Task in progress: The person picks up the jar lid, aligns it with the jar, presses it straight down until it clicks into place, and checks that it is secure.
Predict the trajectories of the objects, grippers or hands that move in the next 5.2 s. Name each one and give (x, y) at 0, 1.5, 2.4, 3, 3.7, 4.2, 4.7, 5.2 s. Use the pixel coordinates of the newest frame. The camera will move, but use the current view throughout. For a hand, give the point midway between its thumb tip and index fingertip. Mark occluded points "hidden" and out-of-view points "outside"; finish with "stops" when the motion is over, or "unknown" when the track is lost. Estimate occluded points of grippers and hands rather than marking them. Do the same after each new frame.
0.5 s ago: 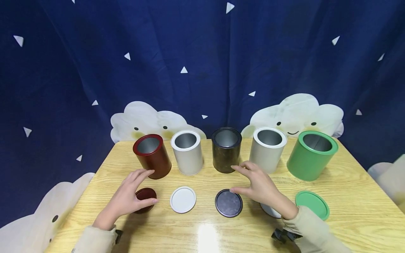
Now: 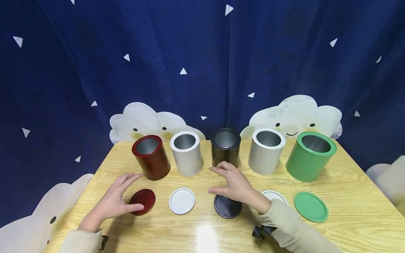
dark red jar lid: (143, 201) (143, 201) (143, 201) (143, 201) (144, 200) (145, 197) (144, 194) (144, 191)
left hand: (146, 190) (133, 197) (137, 202) (138, 203) (140, 202) (140, 199) (139, 196) (139, 192)
right hand: (211, 180) (166, 193) (158, 198) (157, 201) (154, 200) (154, 195) (153, 192) (153, 189)

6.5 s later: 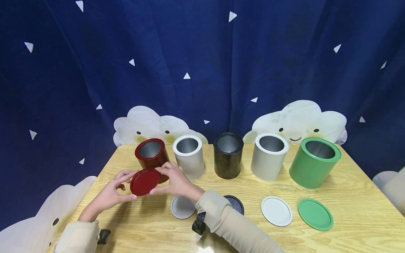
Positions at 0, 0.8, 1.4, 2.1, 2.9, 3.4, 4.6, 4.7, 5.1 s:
dark red jar lid: (145, 182) (143, 169) (142, 161) (144, 149) (147, 144) (149, 146) stops
left hand: (140, 183) (137, 172) (136, 163) (138, 152) (141, 147) (143, 148) stops
right hand: (155, 181) (153, 169) (152, 160) (154, 149) (155, 145) (157, 146) stops

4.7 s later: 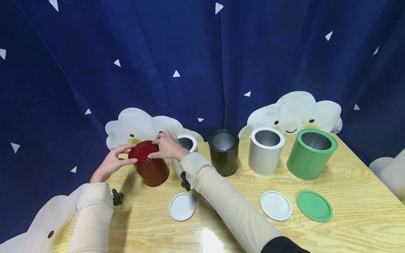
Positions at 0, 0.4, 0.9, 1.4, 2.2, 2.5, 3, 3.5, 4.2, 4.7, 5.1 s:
left hand: (138, 152) (138, 152) (138, 153) (140, 152) (137, 154) (136, 151) (138, 152) (137, 155) (142, 163) (148, 171) (155, 181)
right hand: (152, 149) (152, 149) (152, 150) (151, 150) (152, 150) (152, 150) (153, 149) (155, 149) (162, 156) (172, 165) (183, 176)

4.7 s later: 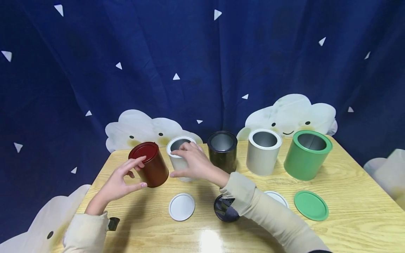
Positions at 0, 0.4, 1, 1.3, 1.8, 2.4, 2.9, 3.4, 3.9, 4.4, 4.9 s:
left hand: (149, 170) (155, 181) (169, 197) (172, 203) (176, 205) (177, 207) (178, 206) (178, 206) (178, 205) (178, 203) (178, 201)
right hand: (172, 164) (182, 175) (191, 195) (193, 203) (194, 207) (193, 207) (192, 207) (190, 207) (190, 206) (190, 203) (191, 201)

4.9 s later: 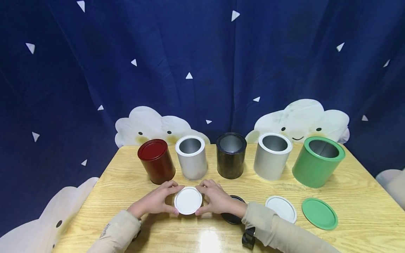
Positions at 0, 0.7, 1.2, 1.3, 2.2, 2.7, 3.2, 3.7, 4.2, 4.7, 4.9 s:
small white jar lid: (188, 200) (189, 193) (190, 188) (190, 187) (191, 175) (190, 169) (188, 164) (187, 156) (187, 148) (188, 144) (187, 142)
left hand: (184, 200) (185, 194) (185, 188) (185, 188) (183, 177) (182, 170) (181, 165) (179, 158) (181, 150) (182, 145) (182, 143)
right hand: (197, 200) (197, 193) (199, 188) (200, 187) (200, 175) (199, 169) (198, 163) (196, 156) (196, 148) (197, 142) (196, 142)

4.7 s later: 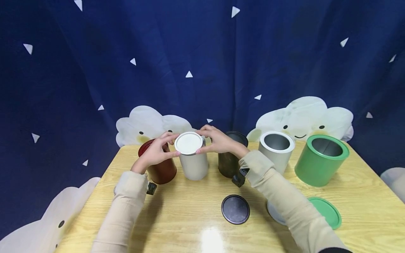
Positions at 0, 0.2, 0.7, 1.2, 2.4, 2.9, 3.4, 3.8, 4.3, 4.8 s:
right hand: (197, 142) (196, 142) (199, 142) (199, 143) (199, 143) (199, 144) (201, 144) (201, 144) (206, 142) (215, 145)

